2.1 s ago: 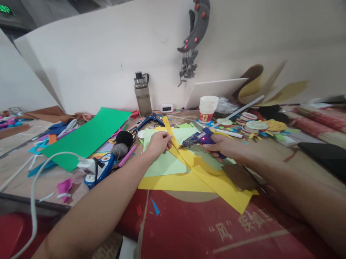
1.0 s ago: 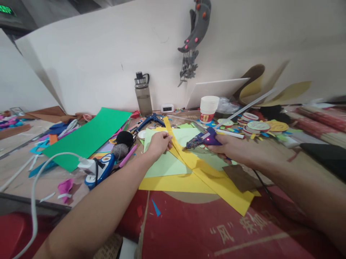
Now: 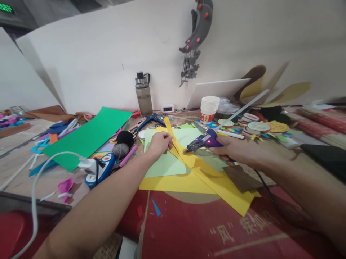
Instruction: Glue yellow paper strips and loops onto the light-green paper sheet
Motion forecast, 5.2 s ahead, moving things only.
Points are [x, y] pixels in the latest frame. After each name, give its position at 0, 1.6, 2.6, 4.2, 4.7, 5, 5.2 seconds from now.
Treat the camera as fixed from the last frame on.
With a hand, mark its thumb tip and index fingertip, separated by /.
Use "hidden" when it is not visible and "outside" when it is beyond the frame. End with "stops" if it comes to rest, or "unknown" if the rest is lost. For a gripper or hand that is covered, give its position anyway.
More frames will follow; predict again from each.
yellow paper strips: [197, 165] [196, 166] [195, 158] stops
left hand: [172, 137]/[172, 142] [172, 137]/[171, 142] [169, 134]/[169, 139] stops

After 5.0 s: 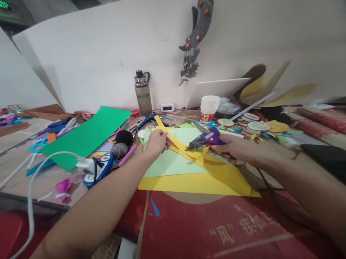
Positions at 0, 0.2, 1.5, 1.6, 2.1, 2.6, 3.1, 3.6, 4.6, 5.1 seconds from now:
blue hot glue gun: [206, 136] [206, 136] [207, 137] [204, 136] [203, 137] [204, 136] [204, 136] [208, 133] [195, 135] [195, 135]

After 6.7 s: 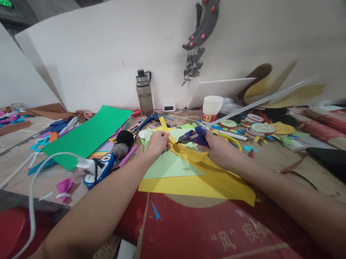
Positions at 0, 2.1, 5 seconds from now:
blue hot glue gun: [196, 136] [208, 140] [206, 134]
right hand: [199, 144]/[200, 141] [208, 143]/[217, 150] [205, 140]/[211, 146]

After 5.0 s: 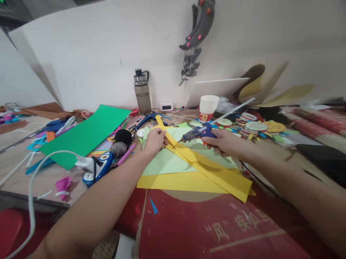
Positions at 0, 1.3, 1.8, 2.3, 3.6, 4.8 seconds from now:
yellow paper strips: [194, 158] [193, 158] [193, 158] [193, 159] [194, 164] [194, 166]
blue hot glue gun: [202, 132] [204, 136] [205, 135] hidden [192, 132] [194, 135]
right hand: [201, 138]/[207, 144] [206, 143]/[212, 144] [205, 143]/[211, 144] unknown

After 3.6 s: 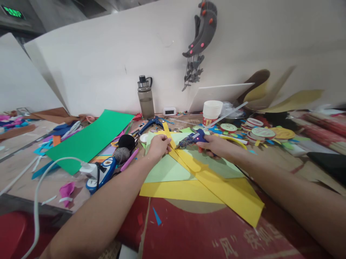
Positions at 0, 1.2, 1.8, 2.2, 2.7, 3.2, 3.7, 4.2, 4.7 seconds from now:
blue hot glue gun: [196, 138] [198, 141] [202, 143] [197, 141] [197, 141] [204, 147] [205, 147] [204, 147] [198, 142]
right hand: [197, 143]/[199, 146] [198, 144]/[204, 149] [200, 146]/[207, 152] [197, 144]/[204, 152] [196, 143]/[203, 151] [205, 151]/[213, 156] [207, 151]/[214, 156] [205, 151]/[212, 156] [198, 144]/[204, 151]

